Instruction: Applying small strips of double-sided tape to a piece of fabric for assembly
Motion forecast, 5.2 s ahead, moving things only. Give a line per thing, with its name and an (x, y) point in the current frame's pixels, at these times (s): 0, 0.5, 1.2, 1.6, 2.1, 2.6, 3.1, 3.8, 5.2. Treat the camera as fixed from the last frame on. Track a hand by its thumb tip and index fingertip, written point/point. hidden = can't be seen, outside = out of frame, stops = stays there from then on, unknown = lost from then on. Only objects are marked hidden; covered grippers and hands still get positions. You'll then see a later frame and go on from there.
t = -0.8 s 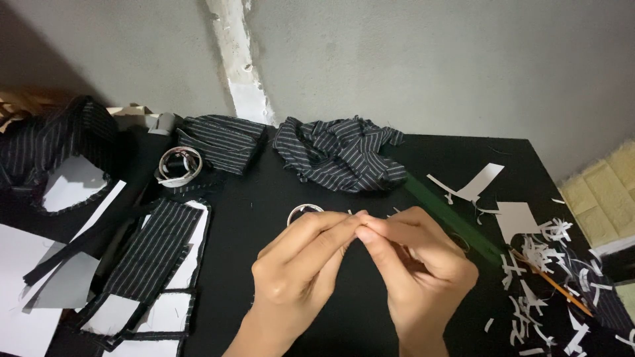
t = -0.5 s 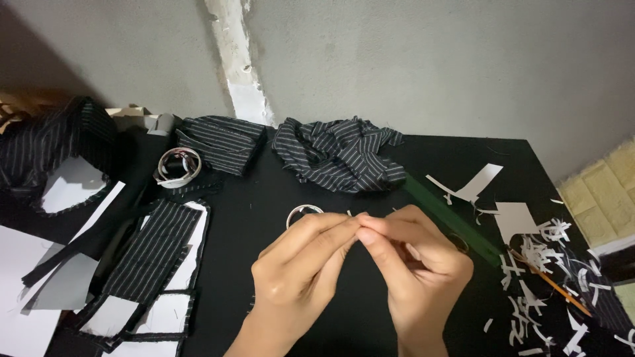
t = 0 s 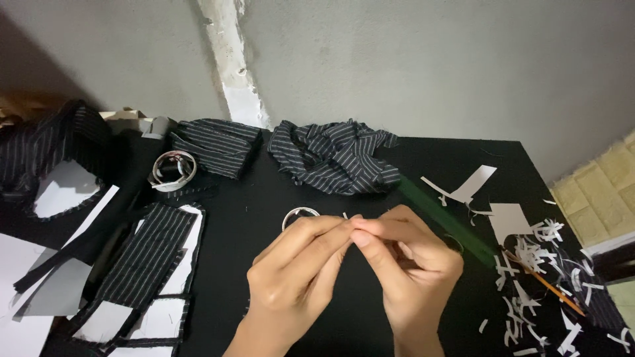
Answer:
sewing needle with thread: hidden (340, 212) hidden hidden (311, 209) hidden hidden hidden hidden
scissors with amber handles: hidden (452, 255) (452, 255) (452, 255) (452, 255) (452, 255) (438, 254) (405, 272) (429, 245)
black thread spool: hidden hidden hidden (296, 230) (293, 228) (297, 231) (300, 242) stops
left hand: (345, 230)/(358, 225) (331, 220)/(340, 213) (307, 210)/(305, 214) (309, 196)/(308, 204) (296, 206)/(287, 237) (181, 157)/(194, 190) (103, 164)/(81, 221) outside unknown
right hand: (356, 231)/(359, 226) (406, 203)/(400, 190) (294, 230)/(296, 232) (291, 232)/(291, 233) (294, 230)/(287, 233) (290, 236)/(287, 218) (436, 254)/(439, 243) (384, 274)/(409, 270) (428, 247)/(448, 256)

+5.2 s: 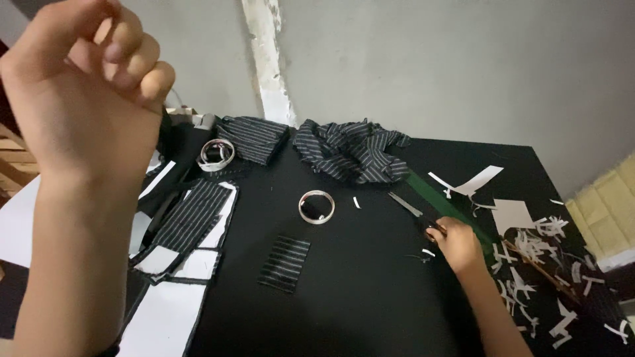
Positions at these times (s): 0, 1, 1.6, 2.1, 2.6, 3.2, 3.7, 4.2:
sewing needle with thread: hidden hidden (92, 61) (98, 72) (104, 79) (281, 289) (265, 299) (240, 314)
scissors with amber handles: (422, 217) (420, 236) stops
left hand: (102, 8)/(87, 49) (11, 6)/outside (84, 66)/(82, 78) (90, 76)/(90, 84) (98, 83)/(97, 91) (270, 271)/(265, 276) unknown
right hand: (429, 231)/(446, 239) (299, 253)/(297, 255) (370, 218)/(365, 224) (393, 199)/(389, 205) (407, 191)/(404, 197) (480, 186)/(475, 188) (419, 198)/(412, 195) (389, 210)/(399, 220)

